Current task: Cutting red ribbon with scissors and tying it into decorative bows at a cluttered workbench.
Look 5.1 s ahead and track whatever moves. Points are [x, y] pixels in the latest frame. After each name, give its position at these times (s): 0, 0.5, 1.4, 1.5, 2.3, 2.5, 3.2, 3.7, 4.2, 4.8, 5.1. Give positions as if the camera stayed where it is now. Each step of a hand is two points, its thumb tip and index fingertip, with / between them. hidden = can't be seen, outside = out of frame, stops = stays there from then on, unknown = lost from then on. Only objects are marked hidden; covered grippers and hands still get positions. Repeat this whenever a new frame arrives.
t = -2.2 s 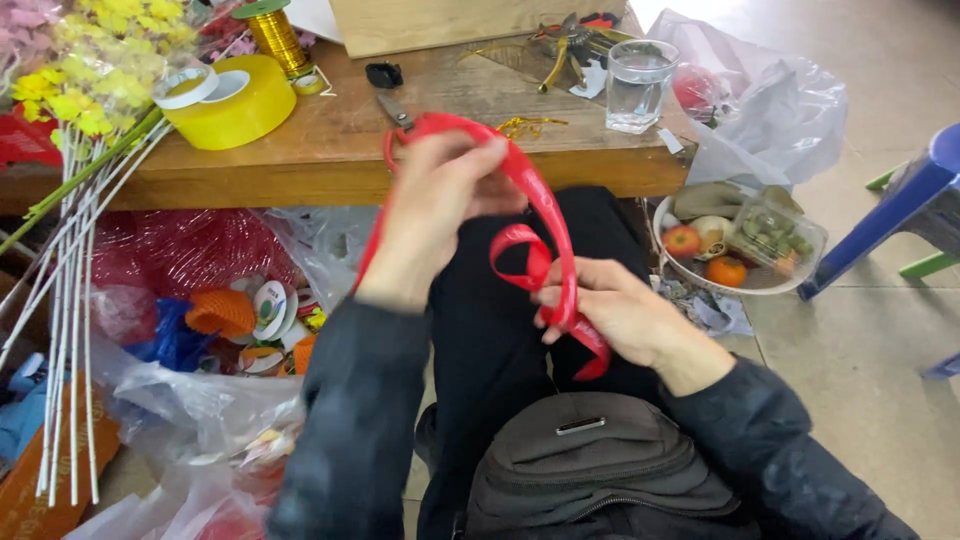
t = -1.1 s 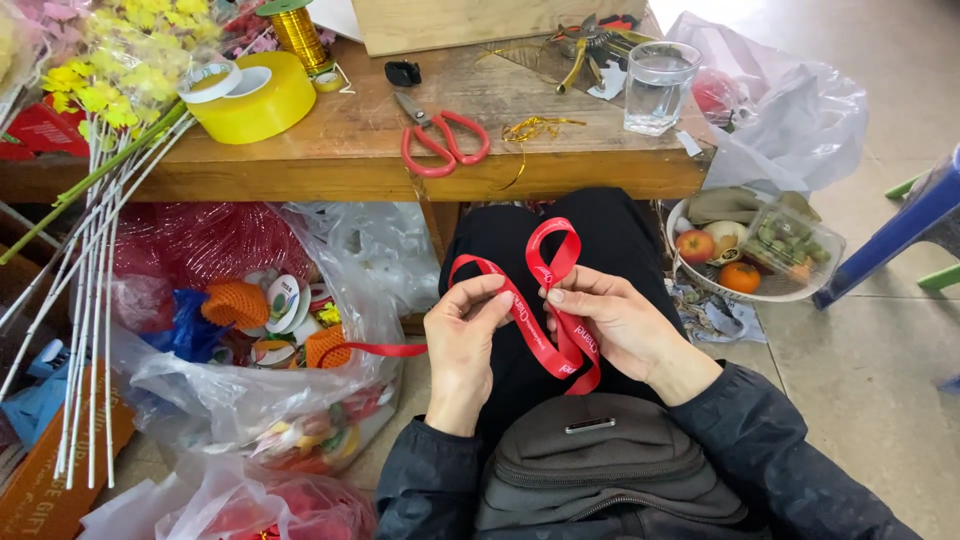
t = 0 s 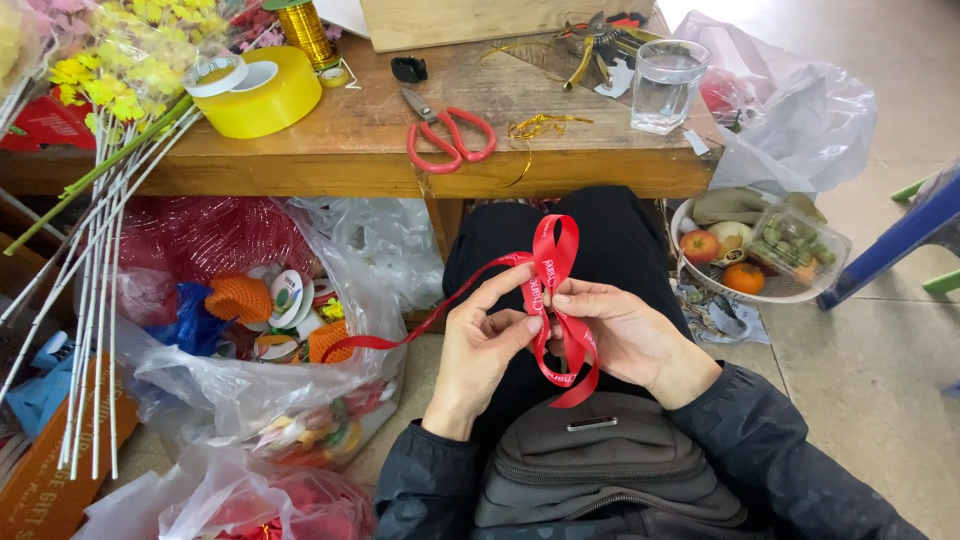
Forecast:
red printed ribbon: [552, 305] [555, 307] [621, 305] [646, 289] [698, 254] [649, 253] [570, 285] [562, 287] [563, 287] [627, 244] [634, 246]
left hand: [542, 321]/[529, 270] [548, 325]/[534, 272] [523, 306]/[535, 281] [520, 317]/[535, 307] [559, 318]/[553, 291] [551, 305]/[535, 270] [539, 325]/[526, 264] [549, 324]/[536, 268] [549, 324]/[543, 272] [527, 328]/[542, 315] [473, 309]/[490, 292]
right hand: [551, 298]/[547, 296] [549, 304]/[544, 304] [671, 270]/[641, 267] [709, 262]/[668, 253] [705, 269]/[703, 276] [635, 276]/[634, 264] [563, 296]/[549, 286] [555, 293]/[538, 283] [551, 294]/[540, 280] [616, 242]/[615, 237] [627, 245]/[630, 237]

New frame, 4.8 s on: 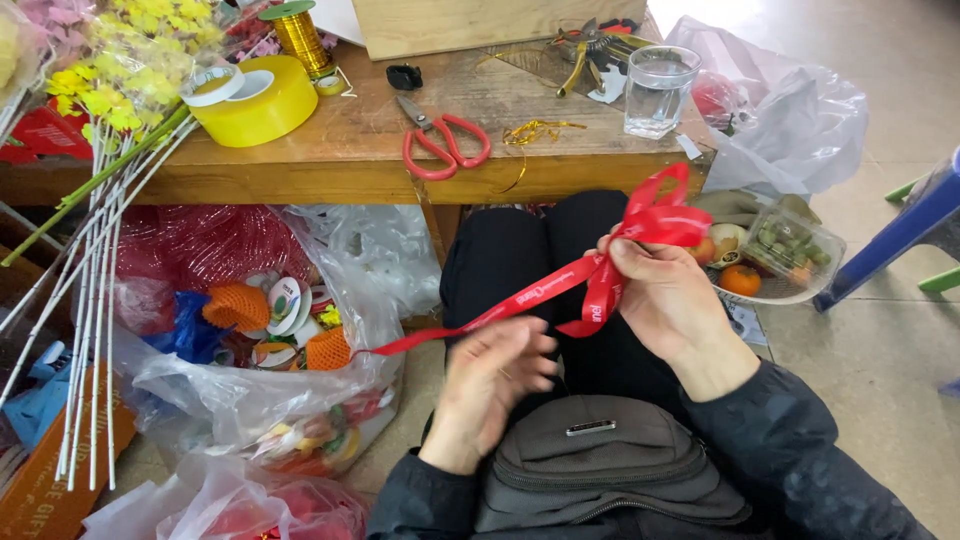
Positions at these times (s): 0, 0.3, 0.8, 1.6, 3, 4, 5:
red printed ribbon: [622, 247] [630, 250] [640, 247] [563, 301] [650, 290] [554, 303] [586, 267]
left hand: [524, 332]/[540, 319] [471, 314]/[487, 297] [467, 326]/[464, 322] [527, 319]/[520, 287] [527, 307]/[543, 294] [526, 333]/[515, 283] [493, 317]/[487, 288]
right hand: [611, 246]/[610, 241] [622, 248]/[626, 241] [635, 246]/[642, 238] [553, 306]/[542, 296] [704, 247]/[660, 243] [538, 309]/[528, 298] [565, 272]/[569, 258]

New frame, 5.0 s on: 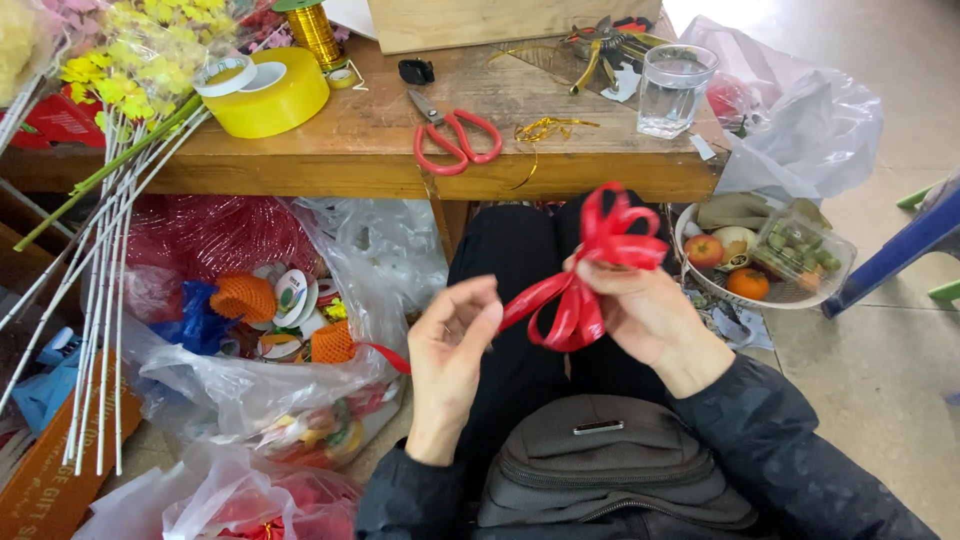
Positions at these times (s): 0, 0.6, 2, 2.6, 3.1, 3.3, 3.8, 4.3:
red printed ribbon: [597, 264] [634, 254] [548, 308] [549, 308] [551, 308] [556, 333] [686, 324] [641, 279]
left hand: [503, 312]/[497, 283] [429, 303]/[438, 294] [526, 322]/[513, 286] [530, 322]/[519, 283] [535, 328]/[526, 287] [504, 311]/[501, 282] [537, 310]/[558, 297] [515, 303]/[518, 273]
right hand: [576, 268]/[579, 254] [632, 253]/[633, 240] [531, 307]/[521, 295] [534, 307]/[523, 294] [533, 310]/[532, 296] [574, 313]/[562, 323] [764, 285]/[681, 274] [622, 294]/[611, 269]

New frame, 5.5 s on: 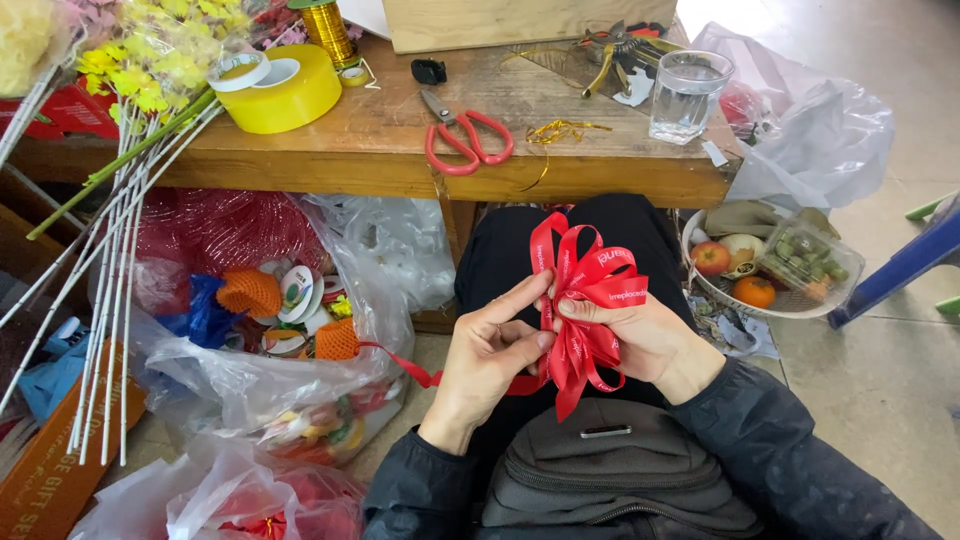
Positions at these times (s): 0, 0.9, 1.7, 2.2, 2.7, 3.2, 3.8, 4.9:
red printed ribbon: [573, 305] [628, 268] [577, 311] [568, 317] [552, 323] [555, 320] [546, 315] [442, 308]
left hand: [556, 338]/[545, 276] [492, 329]/[542, 329] [503, 305]/[473, 300] [502, 322]/[500, 308] [525, 343]/[516, 300] [532, 342]/[521, 299] [530, 320]/[522, 313] [437, 312]/[432, 323]
right hand: [554, 309]/[552, 277] [619, 266]/[621, 253] [558, 319]/[556, 286] [547, 321]/[543, 291] [526, 327]/[526, 302] [534, 322]/[531, 301] [539, 314]/[548, 270] [540, 181]/[547, 186]

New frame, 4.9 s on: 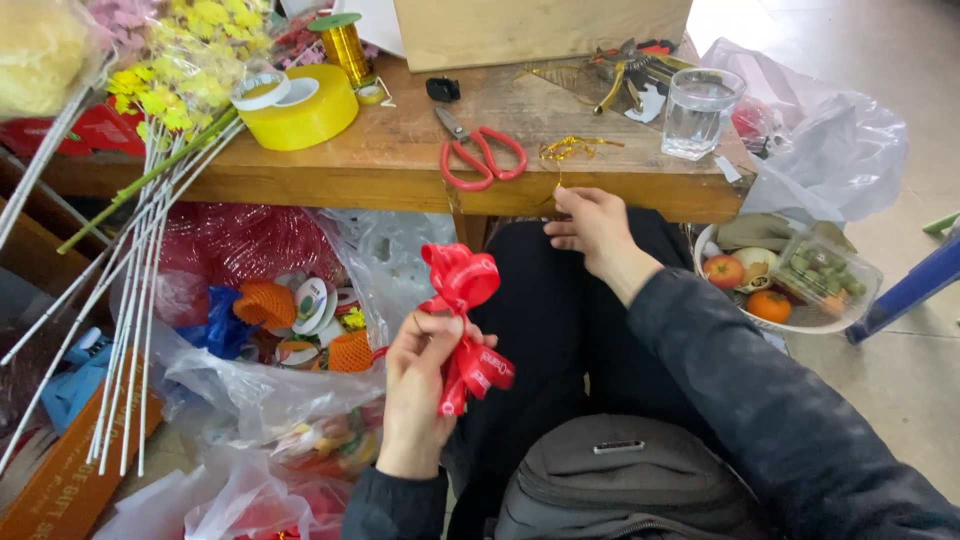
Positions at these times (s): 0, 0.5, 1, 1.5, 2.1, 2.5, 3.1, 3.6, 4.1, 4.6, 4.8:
red printed ribbon: [461, 318] [462, 317] [455, 288] [448, 280] [494, 320] [493, 329] stops
tangled gold twist tie: [570, 150] [574, 125] [563, 107] stops
straight gold twist tie: hidden hidden hidden [552, 26] [620, 276] [548, 287] [565, 286] [563, 297] [560, 303] [555, 316] [548, 316]
left hand: [456, 321]/[451, 332] [456, 319]/[450, 332] [451, 296]/[445, 308] [446, 284]/[450, 293] [489, 323]/[493, 331] [490, 338]/[489, 345] stops
right hand: [555, 193]/[562, 198] [559, 138]/[568, 141] [569, 91]/[583, 87] [569, 54]/[572, 52] [631, 277]/[617, 271] [567, 294]/[547, 289] [581, 293]/[572, 285] [582, 305]/[569, 293] [578, 311]/[569, 301] [567, 321]/[557, 309] [566, 323]/[556, 312]

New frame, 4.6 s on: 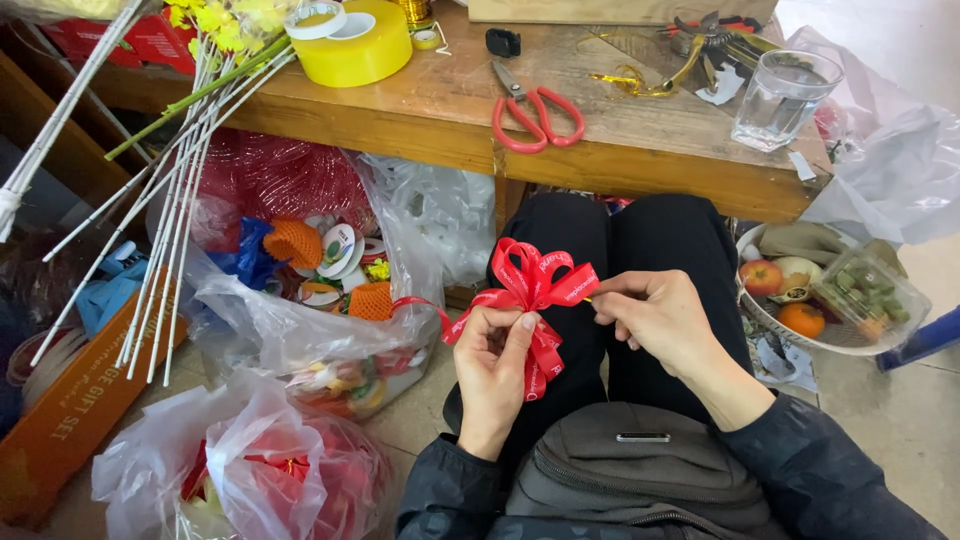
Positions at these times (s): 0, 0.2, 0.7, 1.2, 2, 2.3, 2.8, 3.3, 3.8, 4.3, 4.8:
red printed ribbon: [531, 309] [528, 308] [539, 313] [541, 314] [521, 307] [528, 308] [517, 309] [514, 312] [550, 327] [578, 336] [528, 305]
straight gold twist tie: [588, 299] [580, 297] [561, 312] [536, 343] [546, 309] [554, 305] [564, 293] [558, 283] [574, 275] [588, 324] [572, 272]
left hand: [526, 315]/[524, 317] [522, 315]/[519, 316] [538, 319]/[535, 322] [541, 322]/[532, 315] [526, 315]/[527, 304] [530, 318]/[536, 301] [533, 305]/[526, 313] [527, 301]/[526, 311] [567, 314]/[575, 315] [590, 341]/[585, 338] [541, 309]/[538, 292]
right hand: [600, 304]/[590, 292] [599, 306]/[589, 294] [579, 311]/[571, 307] [554, 316]/[552, 317] [582, 311]/[568, 317] [592, 298]/[581, 305] [591, 289]/[580, 278] [566, 303]/[564, 300] [582, 302]/[571, 306] [589, 293]/[574, 297] [594, 295]/[597, 233]

